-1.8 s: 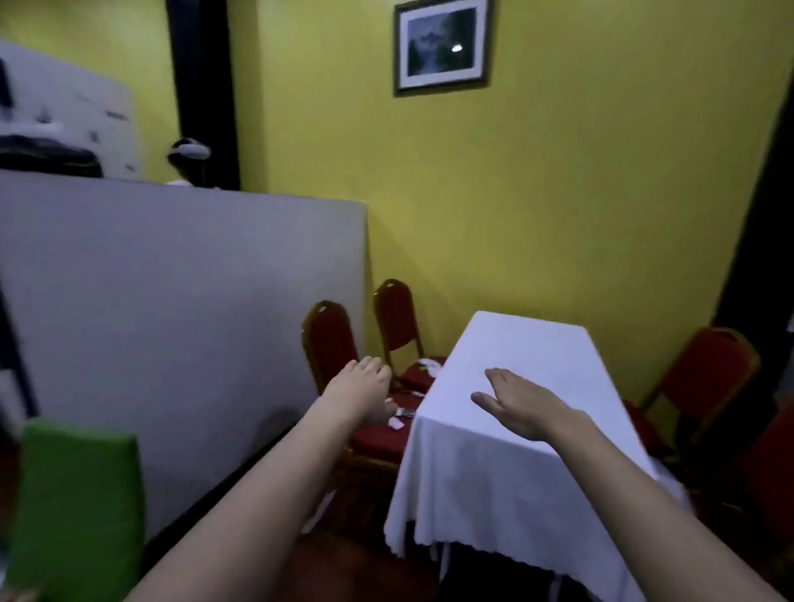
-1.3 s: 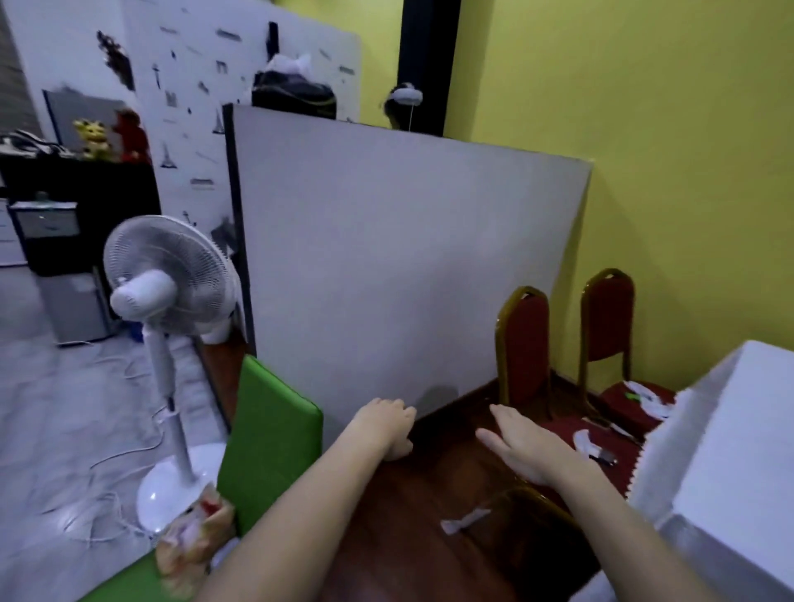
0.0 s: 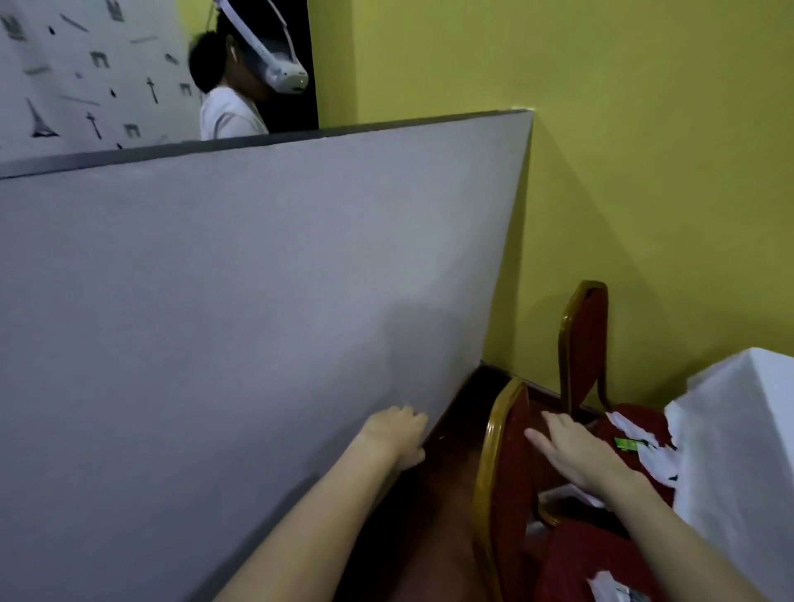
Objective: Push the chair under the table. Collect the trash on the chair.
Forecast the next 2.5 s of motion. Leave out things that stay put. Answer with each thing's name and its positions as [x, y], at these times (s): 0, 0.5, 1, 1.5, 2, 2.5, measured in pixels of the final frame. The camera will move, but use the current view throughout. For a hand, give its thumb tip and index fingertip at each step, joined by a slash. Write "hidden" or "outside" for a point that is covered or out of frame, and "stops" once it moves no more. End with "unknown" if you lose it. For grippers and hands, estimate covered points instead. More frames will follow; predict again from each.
left hand: [419, 446]/[416, 421] [456, 333]/[460, 326] [582, 371]/[588, 368] [586, 428]/[591, 430] [610, 438]/[611, 438] [638, 436]/[629, 416]
right hand: [526, 427]/[540, 412] [529, 373]/[550, 377] [634, 425]/[649, 441] [648, 463]/[643, 493] [611, 455]/[616, 477] [663, 461]/[678, 470]

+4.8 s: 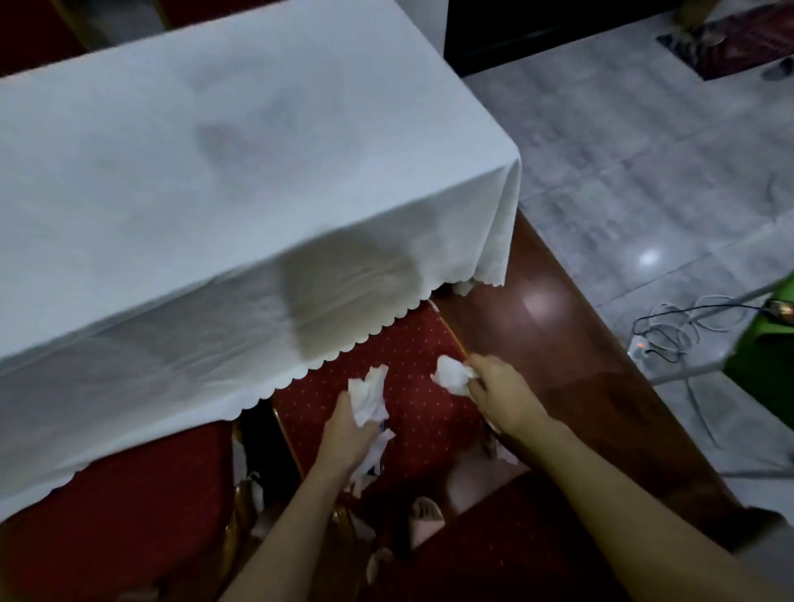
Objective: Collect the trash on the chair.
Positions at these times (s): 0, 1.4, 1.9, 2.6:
crumpled white tissue: [454, 376] outside [791, 171] [606, 44]
white tissue strip with green gum pack: [368, 403] outside [692, 160] [547, 17]
white tissue with dark wrapper: [370, 441] outside [715, 204] [578, 49]
left hand: [380, 421]/[367, 397] outside/[786, 269] [719, 176]/[672, 161] [568, 31]/[547, 20]
right hand: [474, 379]/[469, 379] outside outside [623, 41]/[619, 49]

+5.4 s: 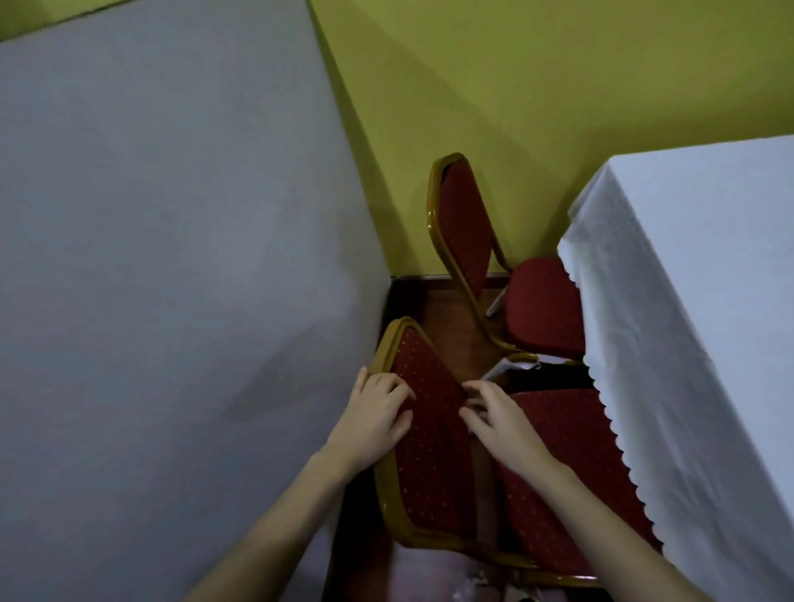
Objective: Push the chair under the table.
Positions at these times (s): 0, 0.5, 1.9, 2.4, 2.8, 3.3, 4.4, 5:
red chair with gold frame: [490, 472] [492, 467] [586, 450] [593, 439] [601, 447] stops
red chair with gold frame: [502, 273] [502, 273] [502, 273] [502, 273] [502, 273] [502, 264] [542, 288] [568, 285]
left hand: [410, 410]/[413, 401] [398, 364]/[398, 371] [509, 378]/[529, 371] [527, 343]/[569, 335] [476, 259]/[486, 258] [432, 184]/[444, 183] [479, 197]/[488, 199] [510, 192]/[515, 194]
right hand: [460, 407]/[459, 384] [421, 386]/[427, 372] [511, 434]/[540, 422] [531, 381]/[566, 378] [504, 273]/[532, 279] [430, 207]/[456, 212] [475, 233]/[494, 218] [503, 222]/[518, 218]

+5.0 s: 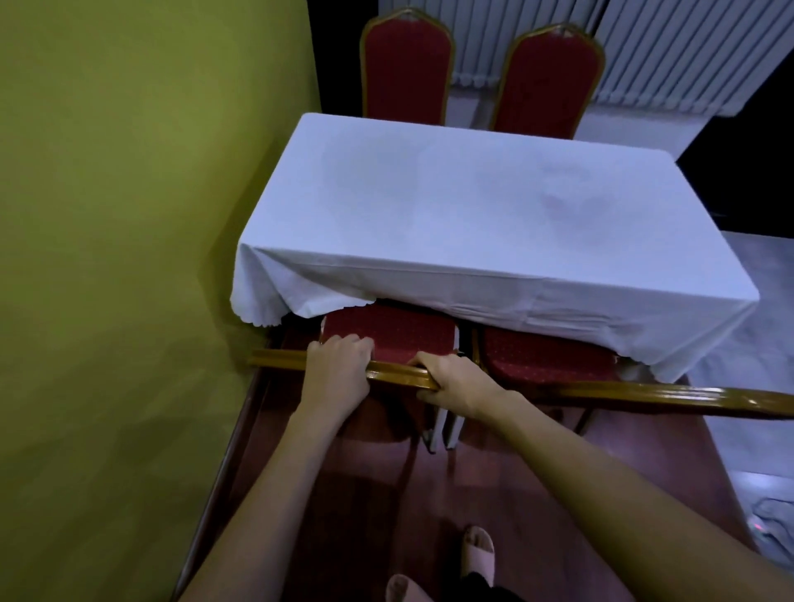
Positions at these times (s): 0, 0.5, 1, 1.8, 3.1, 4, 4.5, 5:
red chair with gold frame: [378, 351] [383, 353] [342, 339] stops
left hand: [356, 368]/[367, 361] [380, 379]/[375, 364] [586, 365]/[577, 365] outside outside [732, 96]/[716, 96] [667, 70]/[653, 74] [630, 71]/[614, 75]
right hand: [421, 394]/[412, 371] [431, 389]/[430, 366] [661, 361]/[672, 356] outside outside [771, 76]/[743, 88] [697, 47]/[672, 60] [631, 23]/[615, 26]

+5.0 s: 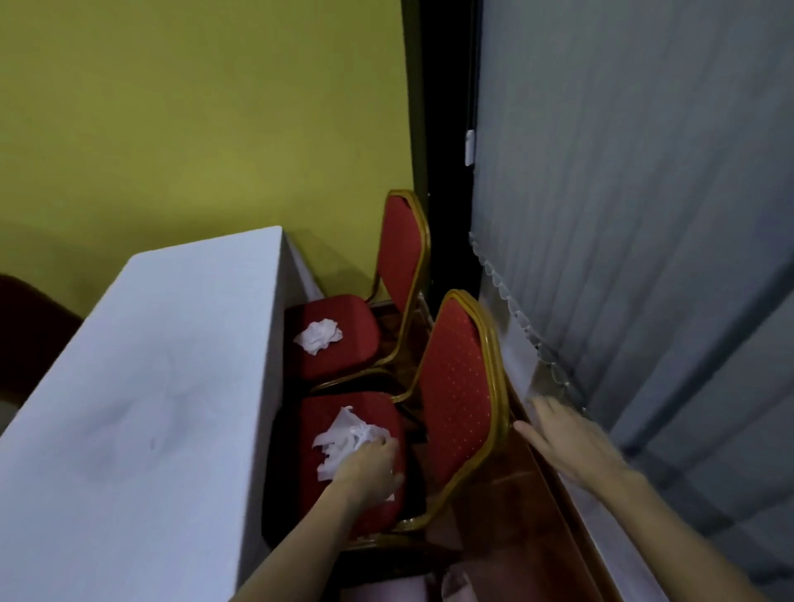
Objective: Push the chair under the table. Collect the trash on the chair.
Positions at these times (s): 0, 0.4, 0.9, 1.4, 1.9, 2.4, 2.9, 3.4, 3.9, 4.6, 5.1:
plastic bottle with white tissues: [350, 444] [350, 444] [350, 444] [350, 444] [350, 444] [350, 444] [350, 445] [339, 433] [339, 363] [340, 345] [354, 339]
wad of white tissues: [319, 335] [319, 335] [319, 335] [319, 335] [319, 335] [319, 335] [319, 335] [319, 335] [314, 332] [344, 333] [333, 330]
left hand: [397, 470]/[391, 446] [404, 357]/[396, 354] [366, 368]/[359, 371] [390, 410]/[382, 420] [385, 422]/[375, 434] [368, 386]/[354, 394] [370, 436]/[335, 429] [346, 416]/[340, 449] [337, 357]/[322, 363] [337, 340]/[331, 345] [347, 333]/[339, 341]
right hand: [514, 416]/[524, 397] [492, 309]/[493, 293] [405, 296]/[400, 289] [394, 339]/[383, 338] [388, 356]/[375, 357] [370, 342]/[361, 349] [362, 367]/[353, 374] [350, 394]/[344, 399] [331, 341]/[312, 334] [344, 322]/[345, 323] [341, 316]/[339, 322]

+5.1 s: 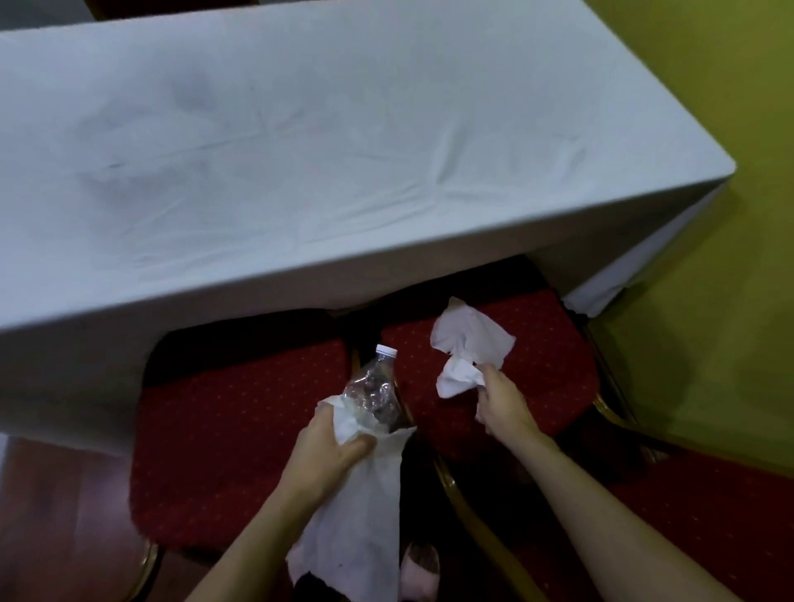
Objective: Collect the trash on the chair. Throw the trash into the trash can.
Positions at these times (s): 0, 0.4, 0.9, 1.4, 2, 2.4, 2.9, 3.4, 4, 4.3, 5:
plastic bottle with white tissues: [362, 453] [386, 407] [342, 409] outside outside outside outside outside outside outside [26, 297]
wad of white tissues: [462, 370] [466, 333] [444, 357] [289, 520] outside outside outside outside outside outside [64, 298]
left hand: [372, 436]/[358, 416] [394, 397]/[388, 384] [357, 411]/[348, 395] outside outside outside outside outside outside outside [23, 292]/[34, 294]
right hand: [484, 387]/[472, 383] [467, 355]/[491, 329] [436, 345]/[440, 367] [299, 498]/[283, 501] outside outside outside outside outside outside [38, 290]/[53, 291]

